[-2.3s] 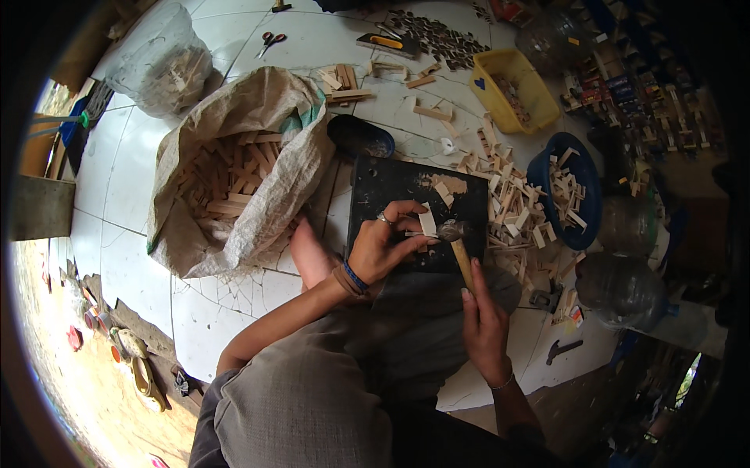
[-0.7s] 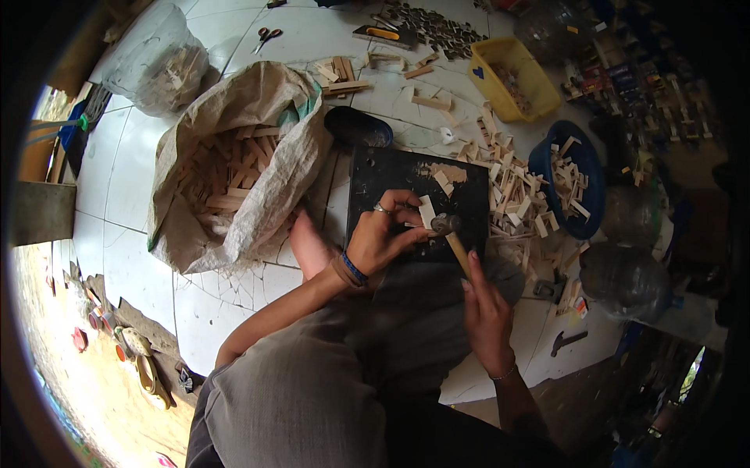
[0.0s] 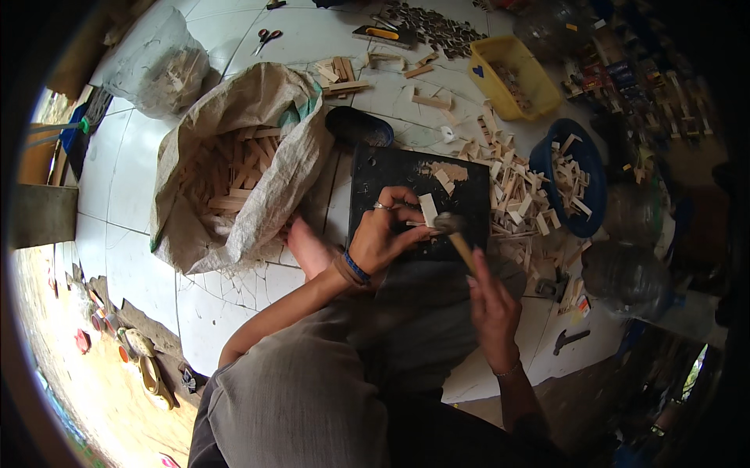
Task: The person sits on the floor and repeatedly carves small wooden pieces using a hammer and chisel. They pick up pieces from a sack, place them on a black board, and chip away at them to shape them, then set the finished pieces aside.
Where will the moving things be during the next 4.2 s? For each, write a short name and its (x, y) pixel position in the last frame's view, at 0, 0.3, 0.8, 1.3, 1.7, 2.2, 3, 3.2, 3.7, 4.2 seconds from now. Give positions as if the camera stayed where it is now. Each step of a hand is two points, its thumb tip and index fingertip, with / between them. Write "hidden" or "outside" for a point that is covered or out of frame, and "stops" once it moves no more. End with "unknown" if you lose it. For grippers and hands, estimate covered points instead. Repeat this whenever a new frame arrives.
ball-peen hammer with wooden handle: (461, 246) (474, 217) (454, 221) stops
L-shaped wooden assembly: (427, 213) (412, 193) (380, 205) (376, 208) (388, 219) (383, 196) (396, 230) hidden hidden hidden
left hand: (424, 234)/(412, 193) (412, 213)/(397, 183) (378, 192)/(378, 171) (374, 225)/(370, 200) (383, 238)/(384, 210) (379, 230)/(374, 213) (403, 246)/(391, 230) (406, 244)/(396, 228) (408, 244)/(400, 229) (409, 245)/(403, 227)
right hand: (476, 283)/(487, 248) (477, 258)/(486, 229) (418, 244)/(432, 233) (425, 237)/(424, 231) (425, 238)/(421, 223) (422, 231)/(411, 229) (424, 227)/(420, 220) stops

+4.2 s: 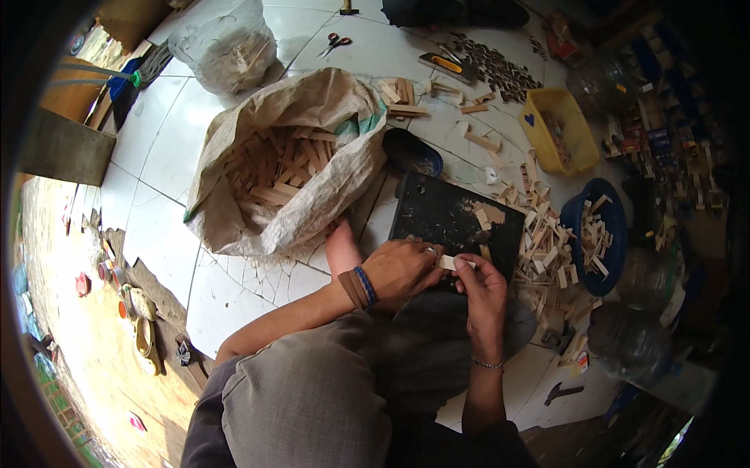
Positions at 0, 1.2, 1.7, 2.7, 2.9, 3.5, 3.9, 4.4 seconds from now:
left hand: (439, 274)/(437, 256) (427, 273)/(429, 241) (300, 179)/(304, 164) (413, 164)/(408, 162) (404, 160)/(403, 156) (413, 159)/(410, 160) (409, 152)/(412, 150) (406, 162)/(411, 158)

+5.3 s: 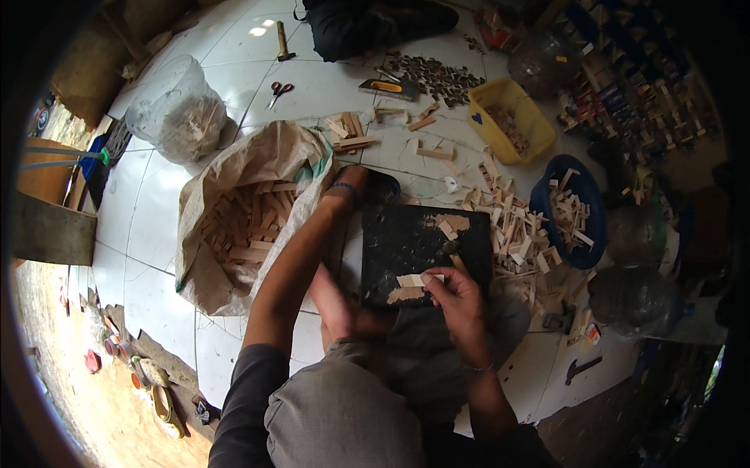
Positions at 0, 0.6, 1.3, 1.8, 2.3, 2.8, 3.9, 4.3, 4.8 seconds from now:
left hand: (363, 189)/(361, 183) (360, 178)/(364, 171) (377, 184)/(376, 177) (399, 280)/(397, 271) (359, 238)/(355, 226) (368, 236)/(363, 228) (377, 269)/(367, 247) (378, 264)/(373, 248) (400, 276)/(406, 267)

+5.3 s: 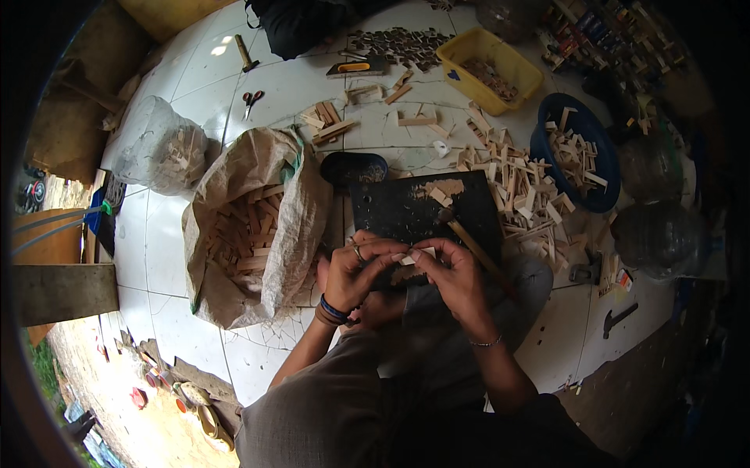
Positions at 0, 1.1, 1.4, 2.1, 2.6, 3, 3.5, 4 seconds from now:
ball-peen hammer with wooden handle: (472, 246) (472, 246) (472, 246) (474, 231) (444, 273) (457, 272) (439, 281) (453, 256)
left hand: (396, 260)/(402, 248) (398, 261)/(392, 248) (390, 261)/(381, 248) stops

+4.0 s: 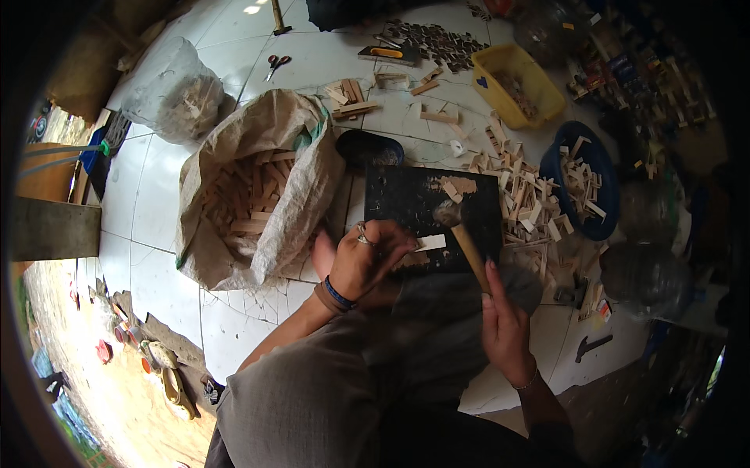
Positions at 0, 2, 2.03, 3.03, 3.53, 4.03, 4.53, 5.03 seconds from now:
ball-peen hammer with wooden handle: (468, 248) (453, 196) (453, 195) (452, 195) (453, 198) (459, 264) (496, 264) (464, 263)
left hand: (406, 248)/(396, 231) (423, 253)/(416, 237) (422, 253)/(416, 237) (421, 252)/(416, 243) stops
right hand: (481, 297)/(489, 258) (436, 234)/(440, 247) (436, 234)/(440, 247) (436, 232)/(437, 249) (456, 242)/(449, 242) (486, 310)/(483, 274) (496, 311)/(495, 276) (488, 307)/(486, 271)

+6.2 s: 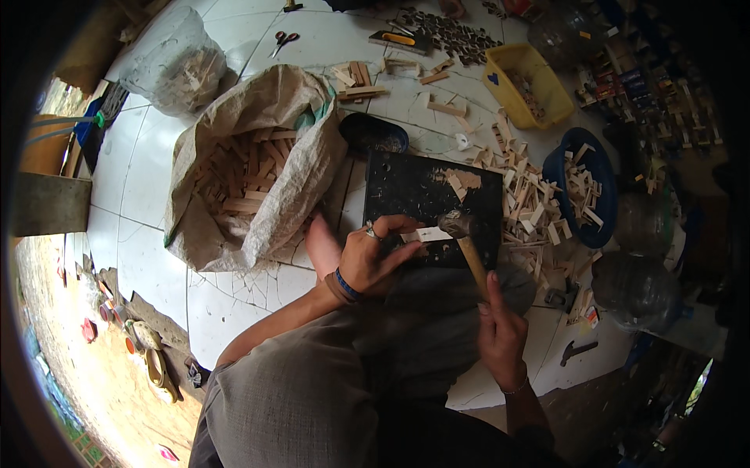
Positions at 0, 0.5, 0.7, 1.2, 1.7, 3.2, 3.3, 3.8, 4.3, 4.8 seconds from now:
ball-peen hammer with wooden handle: (471, 256) (515, 262) (469, 254) (517, 264) (559, 287) (458, 231) (458, 231) (458, 231) (468, 230) (458, 251)
L-shaped wooden assembly: (410, 238) (411, 237) (411, 237) (411, 237) (411, 237) (426, 246) (427, 246) (410, 235) stops
short pale wooden slat: (434, 234) (438, 234) (437, 234) (437, 234) (438, 234) (436, 256) (437, 256) (438, 247) (429, 235) (431, 235)
left hand: (417, 246)/(409, 221) (418, 246)/(406, 226) (418, 247)/(406, 227) (416, 247)/(404, 227) (419, 245)/(405, 226) (414, 259)/(427, 241) (414, 260)/(428, 240) (416, 250)/(420, 216) (410, 240)/(413, 218) (411, 240)/(412, 220)
right hand: (480, 308)/(488, 273) (495, 309)/(508, 274) (486, 308)/(493, 274) (501, 315)/(519, 283) (516, 316)/(543, 285) (446, 243)/(430, 247) (444, 243)/(429, 247) (467, 250)/(478, 241) (481, 271)/(487, 259) (477, 303)/(482, 266)

